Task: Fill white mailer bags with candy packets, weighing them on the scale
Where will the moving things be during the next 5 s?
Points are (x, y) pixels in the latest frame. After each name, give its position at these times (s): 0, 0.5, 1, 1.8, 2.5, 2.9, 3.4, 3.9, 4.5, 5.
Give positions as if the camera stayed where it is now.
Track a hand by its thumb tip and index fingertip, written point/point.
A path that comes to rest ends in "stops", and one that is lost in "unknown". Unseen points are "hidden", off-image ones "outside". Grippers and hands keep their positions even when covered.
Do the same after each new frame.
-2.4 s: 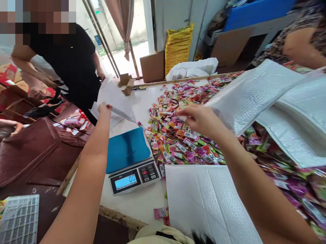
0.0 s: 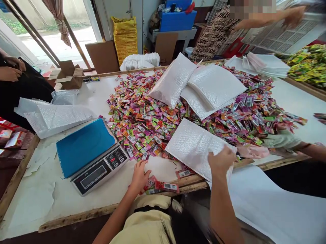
white filled bubble mailer: (173, 80) (170, 81) (151, 132) (158, 128) (83, 143) (89, 139) (88, 140) (94, 137) (87, 141) (87, 141)
small bunch of candy packets: hidden hidden hidden hidden hidden hidden hidden hidden (115, 121) (156, 107)
left hand: (148, 171)/(148, 162) (143, 171)/(144, 164) (140, 157)/(137, 153) (128, 155)/(141, 149) (51, 152)/(57, 154) (38, 177)/(32, 175) (55, 149)/(48, 145) (73, 144)/(65, 138) (58, 150)/(46, 146) (139, 191)/(140, 174)
right hand: (206, 151)/(218, 147) (168, 101)/(169, 100) unknown

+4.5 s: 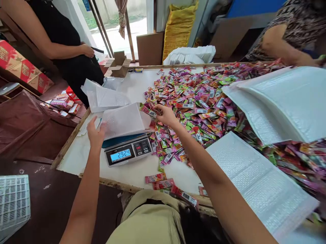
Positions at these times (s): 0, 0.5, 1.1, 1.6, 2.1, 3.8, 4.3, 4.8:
small bunch of candy packets: (150, 112) (200, 108) (193, 126) hidden hidden hidden hidden hidden
left hand: (103, 124)/(96, 118) (155, 185)/(159, 170) (172, 169)/(174, 164) (173, 172)/(173, 166) (174, 175)/(174, 170) (174, 175)/(174, 170) (174, 175)/(174, 170) (175, 177)/(176, 172)
right hand: (157, 117)/(151, 111) (201, 115)/(199, 104) (191, 131)/(190, 120) (141, 126)/(135, 117) (141, 123)/(140, 122) (142, 122)/(139, 122) (193, 129)/(191, 123) unknown

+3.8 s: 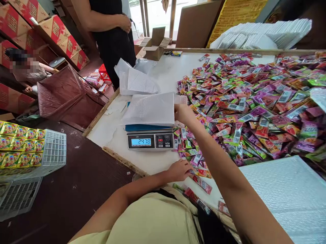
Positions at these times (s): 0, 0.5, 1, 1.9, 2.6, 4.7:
white filled bubble mailer: (151, 109) (151, 109) (151, 109) (108, 108) (125, 136) (180, 154)
left hand: (192, 175)/(193, 171) (193, 176)/(194, 171) (195, 178)/(197, 174) (92, 139)/(107, 139) (124, 162)/(123, 158) (160, 158)/(163, 141)
right hand: (172, 113)/(169, 111) (240, 135)/(239, 128) unknown

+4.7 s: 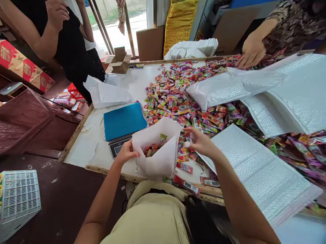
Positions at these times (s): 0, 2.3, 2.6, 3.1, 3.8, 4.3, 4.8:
white filled bubble mailer: (157, 147) (79, 138) (59, 114) (88, 128) stops
red and green candy packet: (187, 185) (187, 185) (187, 185) (187, 185) (187, 185) (187, 149) hidden
left hand: (141, 155)/(142, 141) (53, 141)/(41, 136) (57, 114)/(48, 112) unknown
right hand: (181, 144)/(179, 129) (187, 137)/(185, 138) (182, 139)/(181, 140) (195, 167)/(194, 179) (218, 159)/(212, 160) (244, 158)/(248, 153) (239, 164)/(259, 165)

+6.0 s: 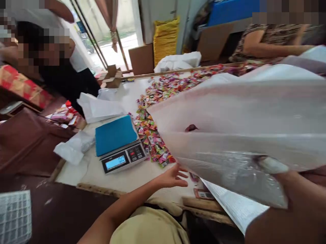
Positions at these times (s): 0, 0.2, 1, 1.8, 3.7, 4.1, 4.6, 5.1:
purple candy packet: hidden hidden hidden hidden (128, 122) (139, 118) (145, 121) hidden
left hand: (187, 183)/(186, 167) (146, 150)/(148, 146) (85, 138)/(78, 135) (80, 145)/(71, 141) (94, 143)/(94, 141) (84, 146)/(83, 144) (77, 151)/(76, 150) (78, 154)/(77, 153)

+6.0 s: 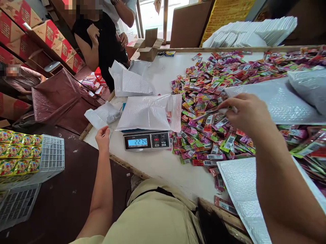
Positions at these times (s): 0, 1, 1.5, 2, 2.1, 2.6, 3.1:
white filled bubble mailer: (148, 113) (148, 113) (143, 109) (167, 168) (182, 167) (193, 169) (194, 167)
candy packet with barcode: (206, 115) (222, 107) hidden hidden hidden hidden hidden
left hand: (109, 128)/(108, 126) (109, 129)/(108, 127) (111, 126)/(110, 125) (132, 173)/(150, 141) (140, 194)/(166, 151) (164, 150)/(165, 151) (181, 162)/(178, 163)
right hand: (225, 108)/(217, 108) (241, 110)/(238, 105) (135, 104)/(125, 98) (171, 190)/(172, 193) (179, 193)/(176, 194) (221, 192)/(211, 192) (219, 181)/(212, 190)

